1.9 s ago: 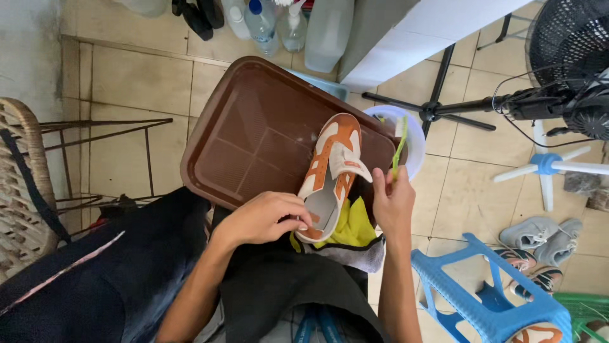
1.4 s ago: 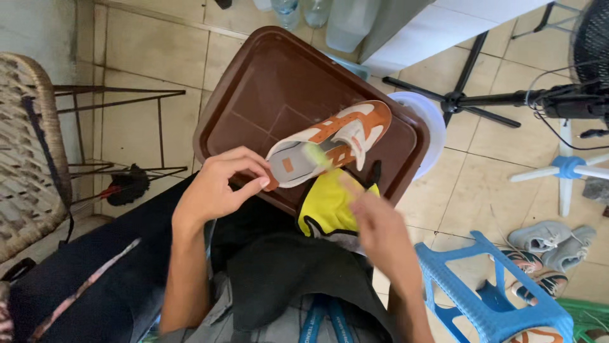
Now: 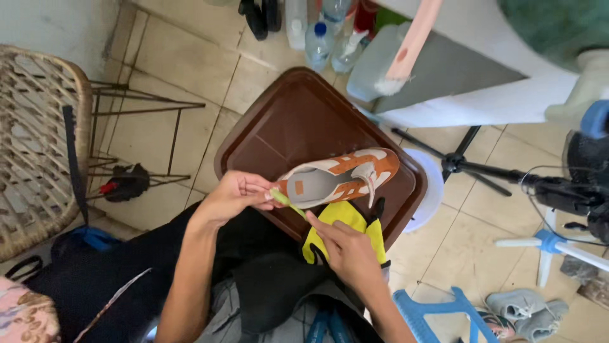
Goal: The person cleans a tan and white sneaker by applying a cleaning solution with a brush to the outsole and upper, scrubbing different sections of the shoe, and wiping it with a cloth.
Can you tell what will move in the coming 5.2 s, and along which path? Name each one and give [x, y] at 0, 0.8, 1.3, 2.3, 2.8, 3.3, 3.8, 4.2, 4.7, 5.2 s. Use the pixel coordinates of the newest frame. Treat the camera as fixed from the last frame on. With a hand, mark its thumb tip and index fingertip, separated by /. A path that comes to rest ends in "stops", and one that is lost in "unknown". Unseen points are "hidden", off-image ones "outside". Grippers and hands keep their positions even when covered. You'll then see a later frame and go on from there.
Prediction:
tan and white sneaker: [338, 177] [345, 156] [345, 159] [348, 157] [343, 158] [340, 160] [337, 164] [332, 172] [327, 187] [325, 191]
lime green toothbrush: [293, 207] [303, 194] [304, 197] [297, 178] [306, 197] [309, 193] [302, 194] [297, 210] [293, 238] [288, 243]
left hand: [273, 195]/[280, 189] [283, 175]/[288, 170] [282, 182]/[287, 175] [287, 182]/[291, 179] [286, 186]/[288, 177] [284, 187]/[287, 182] [280, 189]/[284, 186] [282, 204]/[281, 198] [277, 218]/[276, 217] [278, 220]/[275, 216]
right hand: [320, 233]/[308, 211] [330, 225]/[318, 202] [328, 228]/[317, 211] [325, 219]/[313, 194] [332, 231]/[320, 214] [328, 226]/[321, 205] [318, 230]/[312, 210] [316, 234]/[305, 218] [314, 260]/[302, 246] [307, 263]/[295, 248]

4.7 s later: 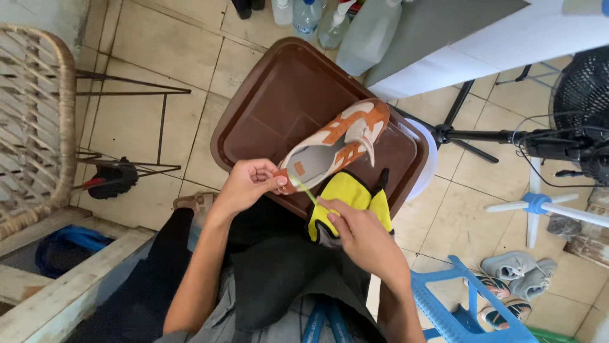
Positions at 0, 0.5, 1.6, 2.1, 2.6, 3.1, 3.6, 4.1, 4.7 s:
tan and white sneaker: [335, 146] [333, 150] [334, 150] [333, 151] [332, 153] [333, 157] [331, 155] [333, 155] [342, 173]
lime green toothbrush: [308, 192] [304, 195] [308, 200] [311, 204] [321, 191] outside outside outside outside
yellow and grey cloth: [350, 205] [350, 205] [350, 205] [350, 205] [350, 205] [350, 205] [350, 205] [350, 205] [351, 234]
left hand: [286, 181]/[284, 182] [287, 183]/[283, 181] [285, 182]/[282, 180] [284, 182]/[281, 183] [285, 180]/[284, 186] [294, 191]/[297, 189] [302, 190]/[295, 189] [305, 192]/[294, 190] [330, 234]/[328, 220]
right hand: [330, 215]/[316, 205] [324, 218]/[309, 207] [325, 217]/[310, 203] [335, 233]/[320, 218] [353, 222]/[340, 207] outside outside outside [350, 234]/[351, 227]

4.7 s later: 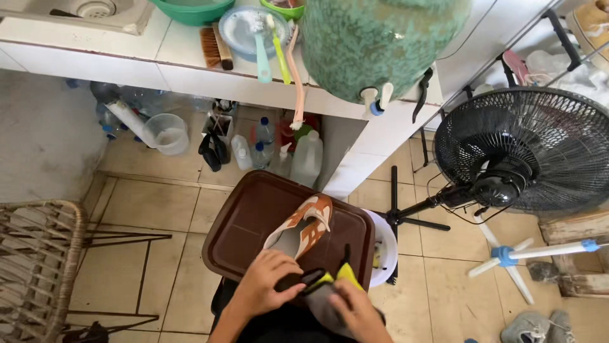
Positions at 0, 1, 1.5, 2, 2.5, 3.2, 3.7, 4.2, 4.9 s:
tan and white sneaker: [300, 229] [299, 229] [299, 237] [286, 253] [258, 249] [261, 248] [281, 253] [284, 263] [274, 253]
yellow and grey cloth: [328, 291] [302, 266] [302, 276] [299, 285] [353, 281] [287, 314] [286, 318] [286, 327] [284, 306]
left hand: [304, 281]/[300, 269] [246, 252]/[253, 248] [248, 261]/[271, 237] [272, 234]/[282, 236] [277, 264]/[235, 226] [274, 267]/[247, 233] [286, 270]/[270, 239] [289, 280]/[275, 247] [275, 263]/[268, 242]
right hand: [329, 294]/[330, 290] [279, 269]/[282, 267] [274, 280]/[281, 268] [308, 290]/[314, 302] [302, 333]/[306, 316] [291, 306]/[288, 310] [292, 334]/[283, 331] [298, 335]/[281, 332] [281, 330]/[286, 310]

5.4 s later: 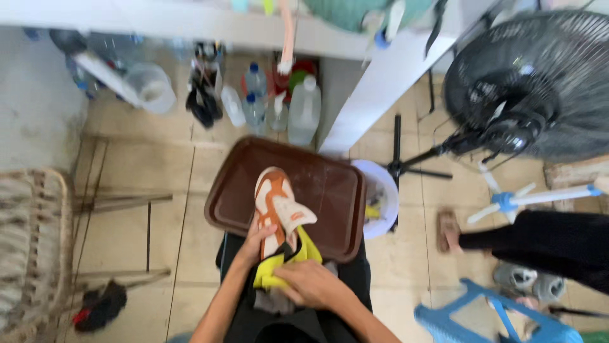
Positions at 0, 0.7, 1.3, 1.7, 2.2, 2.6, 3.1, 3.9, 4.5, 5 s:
tan and white sneaker: [279, 214] [274, 213] [271, 212] [269, 211] [267, 212] [264, 212] [278, 205] [281, 211] [289, 219] [326, 240]
yellow and grey cloth: [285, 269] [288, 258] [288, 262] [286, 262] [284, 269] [286, 270] [294, 264] [294, 269] [294, 280] [302, 296]
brown plastic tray: [285, 198] [285, 198] [285, 198] [285, 198] [281, 198] [267, 188] [281, 181] [286, 183] [296, 190] [344, 225]
white dispenser tap lever: [394, 19] [388, 32] [396, 32] [395, 43] [395, 43] [395, 43] [395, 43] [389, 35] stops
left hand: [275, 227]/[270, 203] [266, 222]/[268, 204] [263, 223]/[266, 207] [261, 223]/[263, 206] [261, 227]/[263, 206] [260, 228]/[259, 204] [274, 220]/[272, 195] [274, 227]/[279, 207] [282, 238]/[283, 208] [319, 254]/[327, 228]
right hand: [275, 288]/[283, 281] [385, 21]/[395, 19] [384, 28]/[399, 24] [393, 64]/[412, 48] [353, 206]/[359, 198] [341, 180]/[343, 172] [354, 181]/[357, 174] [394, 3]/[389, 36] [368, 199]/[371, 190] [413, 234]/[420, 230]

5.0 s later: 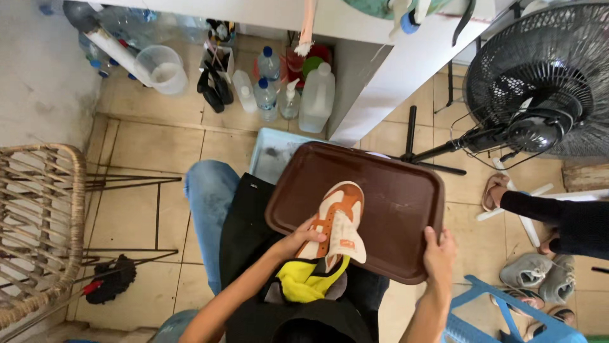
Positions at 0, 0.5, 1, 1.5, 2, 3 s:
tan and white sneaker: [336, 227] [323, 215] [322, 213] [317, 222] [296, 215] [263, 222]
yellow and grey cloth: [309, 281] [307, 269] [308, 267] [303, 281] [301, 280] [308, 256]
brown plastic tray: [355, 212] [355, 198] [355, 196] [320, 169] [283, 209] [277, 208]
left hand: [329, 240]/[337, 214] [317, 225]/[327, 204] [312, 222]/[321, 202] [307, 240]/[320, 207] [289, 232]/[294, 205] [273, 226]/[221, 197]
right hand: [426, 225]/[433, 222] [421, 199]/[428, 193] [418, 200]/[426, 195] [388, 201]/[389, 197] [360, 217]/[366, 212] [317, 254]/[309, 236]

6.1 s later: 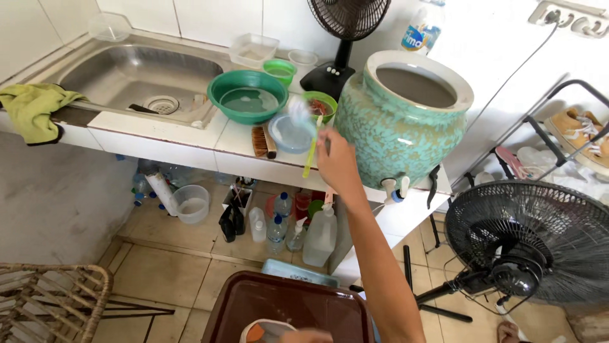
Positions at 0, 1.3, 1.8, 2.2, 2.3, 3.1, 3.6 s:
tan and white sneaker: hidden [267, 328] [267, 328] [285, 338] outside outside outside
lime green toothbrush: [312, 150] [220, 156] [238, 147] [238, 147] [238, 147] hidden hidden
light blue scrub brush: [306, 121] [287, 128] [301, 133] [308, 144] [316, 140] outside outside
right hand: [321, 138]/[317, 134] [298, 150]/[306, 151] [311, 150]/[313, 139] [315, 162]/[316, 150] [324, 167]/[323, 153] outside outside

